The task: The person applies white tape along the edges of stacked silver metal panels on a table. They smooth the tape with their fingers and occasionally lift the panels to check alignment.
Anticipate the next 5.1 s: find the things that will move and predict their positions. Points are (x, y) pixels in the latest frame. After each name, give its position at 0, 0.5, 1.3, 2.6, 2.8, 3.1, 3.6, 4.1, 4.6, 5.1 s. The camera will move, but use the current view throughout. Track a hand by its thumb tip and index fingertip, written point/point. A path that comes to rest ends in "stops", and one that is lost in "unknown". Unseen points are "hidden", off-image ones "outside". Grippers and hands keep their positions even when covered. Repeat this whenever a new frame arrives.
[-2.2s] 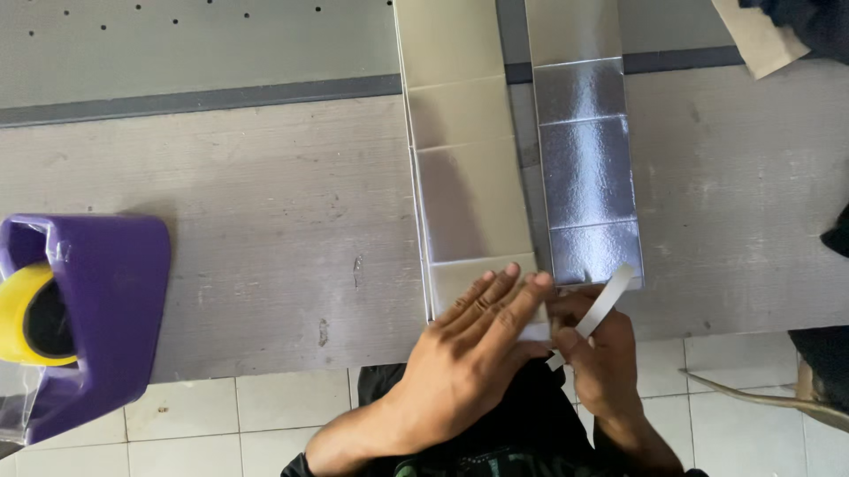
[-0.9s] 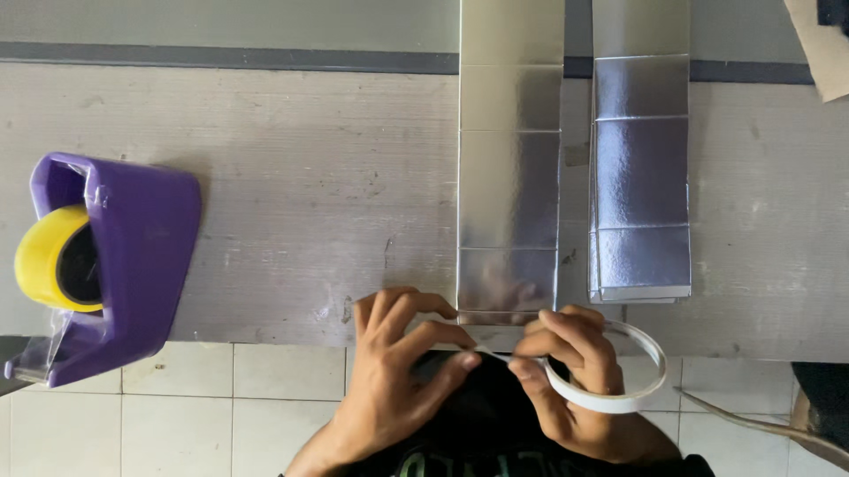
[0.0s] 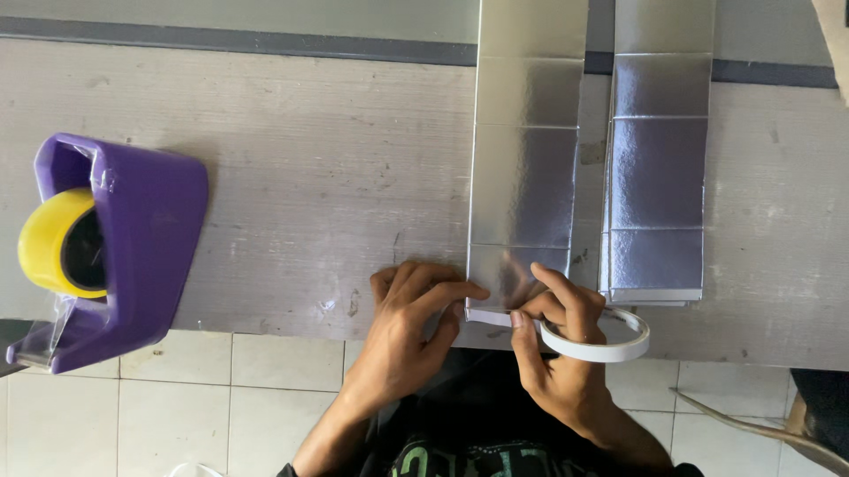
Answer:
white tape roll: (594, 334) (593, 337) (668, 345) (674, 340) (684, 355) (731, 434) (680, 338) (759, 344) outside (584, 334)
creased silver panel: (525, 136) (525, 136) (525, 136) (525, 136) (525, 136) (533, 136) (539, 135) (641, 122) (655, 140) (655, 140)
left hand: (456, 307)/(484, 295) (473, 311)/(483, 298) (474, 311)/(484, 299) (566, 309)/(593, 252) (561, 304)/(586, 249) (560, 302)/(584, 248) (553, 329)/(582, 289) (574, 342)/(596, 325) (538, 335)/(551, 324) (454, 314)/(482, 293)
right hand: (517, 316)/(537, 269) (512, 312)/(525, 270) (561, 322)/(614, 293) (610, 322)/(612, 294) (614, 330)/(633, 323) (677, 392)/(700, 426) (611, 338)/(594, 321) (699, 325)/(680, 347) (824, 376)/(809, 339) (495, 319)/(523, 271)

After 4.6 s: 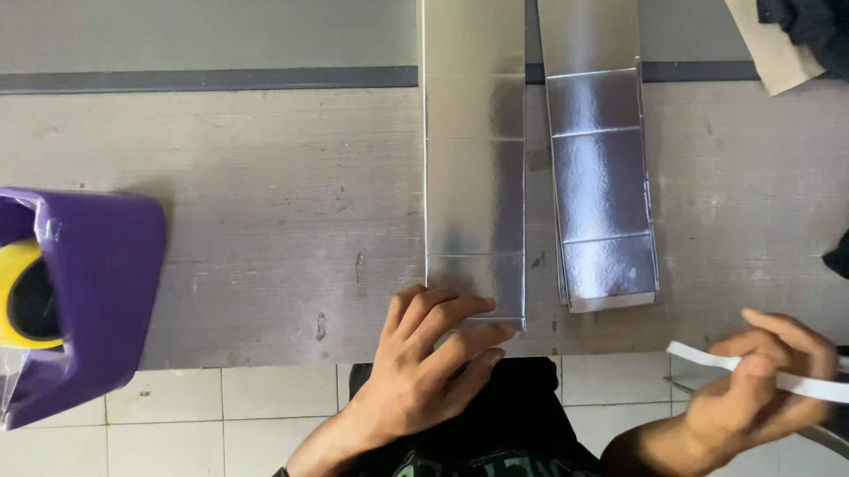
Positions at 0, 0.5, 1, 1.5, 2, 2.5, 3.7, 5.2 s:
white tape roll: (809, 386) (541, 338) (530, 335) (544, 345) (623, 342) (623, 338) (619, 328) (731, 322)
creased silver panel: (475, 148) (475, 148) (475, 148) (475, 148) (475, 148) (475, 148) (475, 148) (616, 132)
left hand: (494, 343)/(504, 331) (417, 328)/(442, 306) (422, 324)/(438, 305) (432, 324)/(439, 305) (434, 325)/(445, 303) (433, 328)/(446, 304) (499, 329)/(517, 279) (513, 358)/(516, 321)
right hand: (767, 357)/(756, 321) (457, 330)/(477, 280) (454, 319)/(467, 280) (460, 334)/(470, 291) (563, 325)/(596, 299) (526, 319)/(583, 295) (557, 322)/(575, 293) (664, 311)/(659, 311)

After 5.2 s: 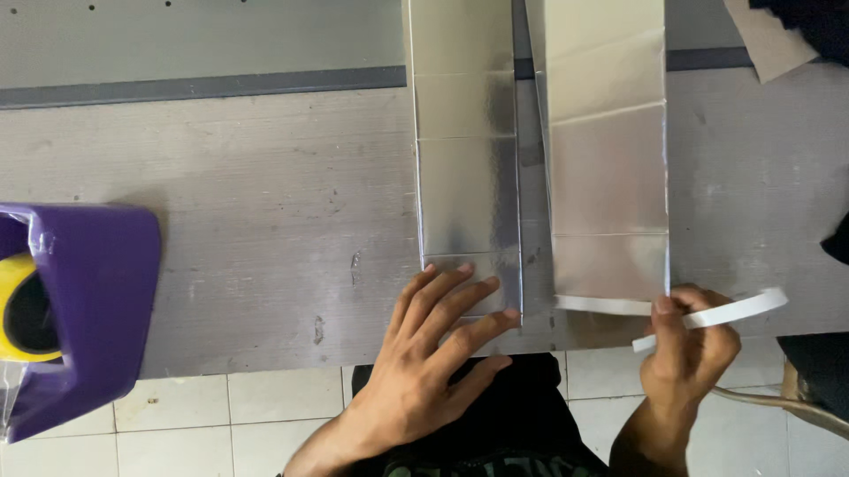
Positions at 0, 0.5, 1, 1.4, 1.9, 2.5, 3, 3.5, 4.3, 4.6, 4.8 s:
white tape roll: (730, 311) (636, 334) (577, 350) (552, 326) (540, 317) (540, 326) (612, 332) (611, 337) (605, 334) (608, 332) (610, 328)
left hand: (508, 355)/(510, 317) (531, 368)/(518, 329) (453, 359)/(443, 350) (391, 335)/(419, 311) (409, 325)/(433, 306) (425, 325)/(439, 312) (427, 322)/(441, 311) (429, 323)/(443, 309) (427, 317)/(427, 295) (417, 319)/(430, 288) (416, 322)/(426, 283)
right hand: (662, 302)/(657, 303) (606, 391)/(563, 314) (503, 358)/(513, 326) (484, 328)/(487, 296) (472, 321)/(469, 286) (474, 323)/(475, 285) (555, 328)/(576, 301) (519, 317)/(567, 295) (511, 315)/(554, 296) (513, 316)/(557, 293) (519, 317)/(560, 291)

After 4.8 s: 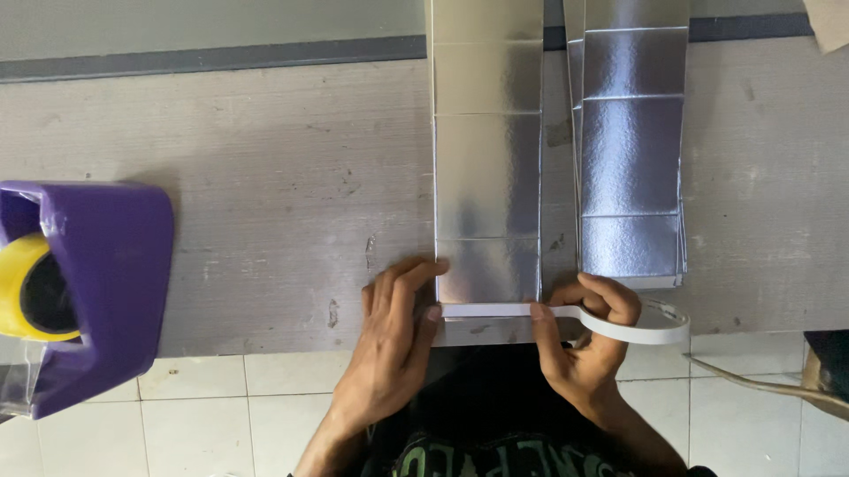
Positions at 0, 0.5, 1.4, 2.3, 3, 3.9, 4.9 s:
white tape roll: (635, 321) (637, 324) (670, 342) (835, 357) (623, 372) (576, 326) (561, 316)
creased silver panel: (488, 125) (488, 125) (488, 126) (637, 116) stops
left hand: (431, 310)/(442, 269) (527, 297)/(543, 235) (549, 330)/(559, 262) (510, 347)/(512, 307) (526, 350)/(521, 344) (466, 331)/(456, 296) (446, 315)/(460, 293)
right hand: (538, 306)/(583, 280) (568, 308)/(582, 285) (603, 350)/(578, 333) (777, 314)/(807, 279) (540, 371)/(597, 315) (494, 308)/(504, 271) (485, 313)/(486, 271)

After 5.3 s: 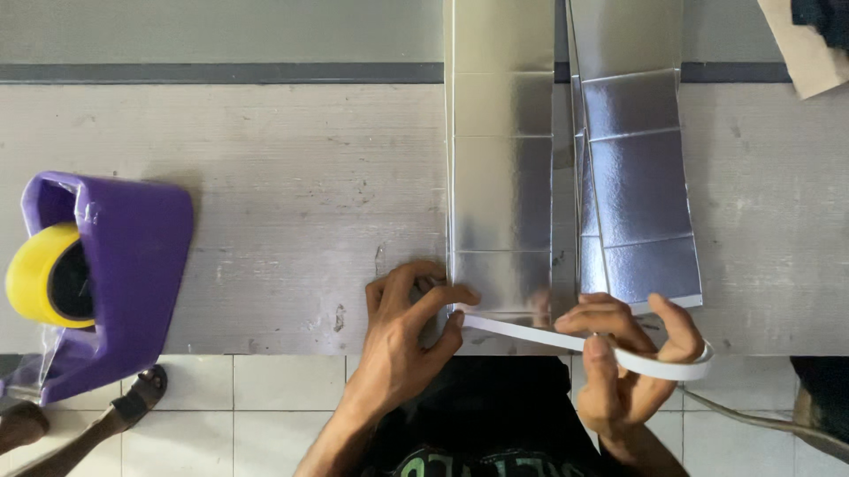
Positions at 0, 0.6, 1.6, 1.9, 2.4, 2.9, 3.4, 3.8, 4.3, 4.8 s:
white tape roll: (658, 358) (645, 352) (645, 349) (648, 344) (648, 345) (705, 401) (672, 341) (776, 339) (710, 361) (634, 373)
creased silver panel: (503, 144) (503, 144) (503, 144) (503, 144) (503, 144) (503, 144) (537, 159) (649, 127) (630, 132) (630, 132)
left hand: (459, 318)/(474, 299) (458, 318)/(475, 298) (455, 314)/(476, 299) (489, 324)/(519, 283) (556, 314)/(568, 256) (550, 336)/(581, 273) (584, 371)/(624, 356) (529, 348)/(546, 327) (570, 406)/(574, 363) (537, 370)/(544, 370)
right hand: (597, 341)/(652, 301) (542, 317)/(612, 309) (546, 313)/(600, 306) (584, 323)/(609, 302) (586, 323)/(602, 306) (644, 400)/(651, 398) (612, 349)/(596, 358) (710, 308)/(700, 338) (651, 396)/(638, 332) (562, 409)/(557, 343)

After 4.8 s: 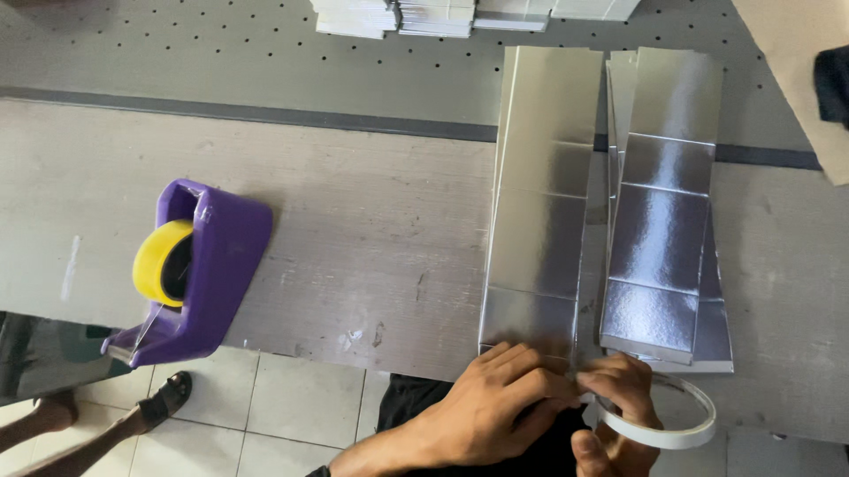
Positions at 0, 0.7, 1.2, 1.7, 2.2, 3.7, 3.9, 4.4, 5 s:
white tape roll: (657, 411) (671, 402) (601, 372) (593, 366) (592, 375) (657, 401) (655, 401) (660, 399) (665, 393)
left hand: (564, 397)/(571, 397) (505, 367)/(480, 331) (494, 357)/(497, 323) (470, 343)/(498, 323) (488, 347)/(504, 326) (491, 348)/(505, 325) (499, 344)/(502, 324) (494, 338)/(499, 315) (580, 346)/(593, 292)
right hand: (585, 436)/(584, 378) (595, 365)/(650, 343) (527, 352)/(544, 311) (519, 346)/(527, 314) (522, 354)/(535, 312) (567, 354)/(611, 354) (565, 351)/(603, 351) (581, 362)/(606, 354) (607, 361)/(613, 349)

